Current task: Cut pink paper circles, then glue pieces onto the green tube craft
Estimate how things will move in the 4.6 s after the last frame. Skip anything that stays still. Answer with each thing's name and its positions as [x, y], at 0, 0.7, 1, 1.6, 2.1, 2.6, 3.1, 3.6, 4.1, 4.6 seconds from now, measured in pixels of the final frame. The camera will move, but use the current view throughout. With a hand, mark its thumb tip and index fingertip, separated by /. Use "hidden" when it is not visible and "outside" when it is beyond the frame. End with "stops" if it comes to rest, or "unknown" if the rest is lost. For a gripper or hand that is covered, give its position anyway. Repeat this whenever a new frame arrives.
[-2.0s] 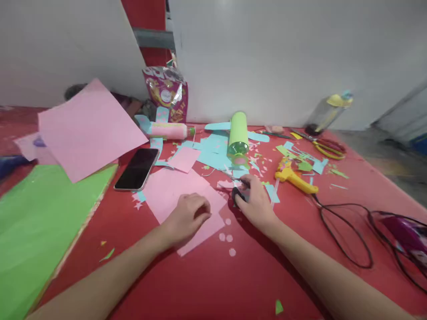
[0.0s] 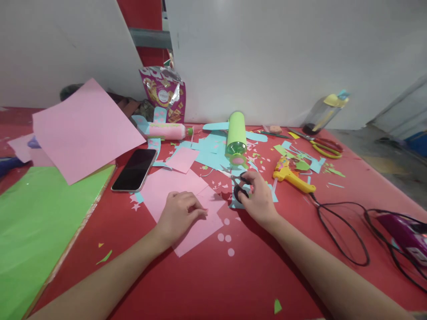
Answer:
black-handled scissors: [238, 184] [222, 209] [220, 208] [220, 203] [221, 202] [220, 204] [218, 207] [222, 199] [229, 196] [227, 201]
small pink paper piece: hidden [214, 228] [212, 232] [213, 217] [212, 220] [212, 222] [217, 223] [211, 210] [215, 207] [201, 187]
light blue paper strip: [239, 200] [240, 180] stops
left hand: [205, 209]/[201, 217] [221, 214]/[209, 222] [220, 212]/[208, 219] [216, 214]/[206, 206] [215, 213]/[210, 215] [216, 215]/[207, 217] [211, 215]/[213, 220] [209, 205]/[207, 211] [209, 208]/[205, 217] [196, 189]/[192, 200]
right hand: [242, 191]/[242, 178] [232, 210]/[225, 204] [229, 212]/[224, 202] [218, 213]/[227, 199] [216, 214]/[226, 199] [214, 215]/[225, 199] [219, 217]/[222, 202] [220, 210]/[227, 195] [224, 203]/[235, 190] [220, 208]/[229, 202]

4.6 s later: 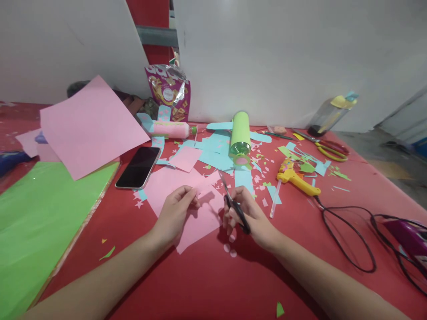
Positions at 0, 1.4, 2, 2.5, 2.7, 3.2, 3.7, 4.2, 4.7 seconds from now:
black-handled scissors: [231, 202] [221, 217] [220, 217] [221, 214] [221, 214] [220, 214] [221, 214] [225, 205] [236, 201]
small pink paper piece: [205, 187] [207, 189] [207, 190] [206, 191] [206, 191] [205, 191] [203, 190] [204, 191] [217, 213]
left hand: [200, 188]/[196, 200] [205, 193]/[201, 206] [204, 193]/[201, 207] [203, 193]/[201, 207] [203, 192]/[200, 206] [201, 191]/[200, 205] [199, 188]/[196, 201] [202, 189]/[197, 202] [217, 209]/[212, 219]
right hand: [225, 209]/[233, 202] [212, 222]/[222, 219] [213, 222]/[222, 218] [214, 221]/[223, 218] [213, 221]/[224, 218] [212, 224]/[224, 218] [214, 221]/[224, 216] [218, 214]/[231, 209] [219, 212]/[236, 202]

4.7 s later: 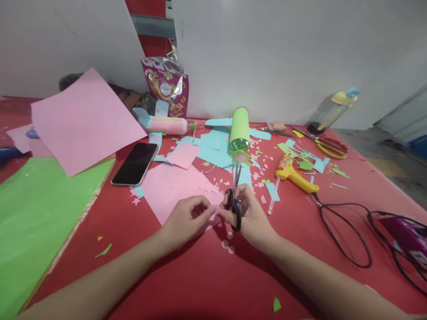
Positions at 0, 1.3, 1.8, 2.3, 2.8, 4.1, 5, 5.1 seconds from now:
small pink paper piece: [216, 210] [217, 211] [217, 212] [215, 212] [213, 162] [219, 174] stops
left hand: [216, 206]/[210, 217] [219, 212]/[211, 224] [218, 213]/[214, 224] [216, 209]/[211, 222] [213, 161]/[207, 176] [220, 174]/[217, 187] stops
right hand: [217, 209]/[235, 199] [216, 216]/[233, 202] [215, 216]/[231, 202] [215, 215]/[231, 202] [227, 206]/[235, 198] [240, 209]/[231, 204] stops

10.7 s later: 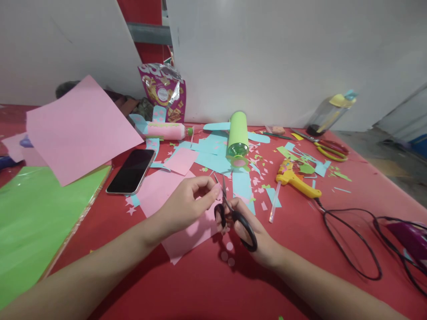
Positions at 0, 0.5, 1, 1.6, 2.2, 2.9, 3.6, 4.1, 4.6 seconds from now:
black-handled scissors: [230, 211] [229, 212] [227, 215] [225, 217] [235, 206] [234, 207] [238, 204] [233, 208] [234, 203]
small pink paper piece: [218, 192] [218, 192] [215, 191] [210, 191] [213, 207] [222, 218] [221, 206] [223, 217] [216, 191]
left hand: [222, 187]/[212, 203] [220, 189]/[208, 203] [218, 190]/[205, 202] [215, 195]/[203, 203] [214, 206]/[201, 213] [222, 223]/[207, 229] [218, 203]/[214, 215] [221, 220]/[206, 229] [218, 192]/[209, 202]
right hand: [236, 221]/[230, 218] [235, 223]/[230, 219] [232, 225]/[229, 220] [225, 228]/[229, 219] [223, 224]/[236, 205] [217, 227]/[237, 206] [225, 222]/[240, 203] [217, 227]/[235, 207] [225, 212]/[238, 206]

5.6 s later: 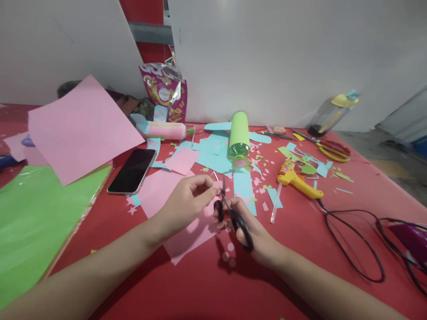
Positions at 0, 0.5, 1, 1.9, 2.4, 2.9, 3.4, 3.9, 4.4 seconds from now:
right hand: [235, 231]/[227, 214] [239, 231]/[226, 212] [237, 229]/[225, 212] [238, 226]/[227, 212] [237, 222]/[228, 214] [235, 223]/[228, 214] [236, 223]/[228, 214] [241, 224]/[229, 215] [241, 226]/[229, 217]

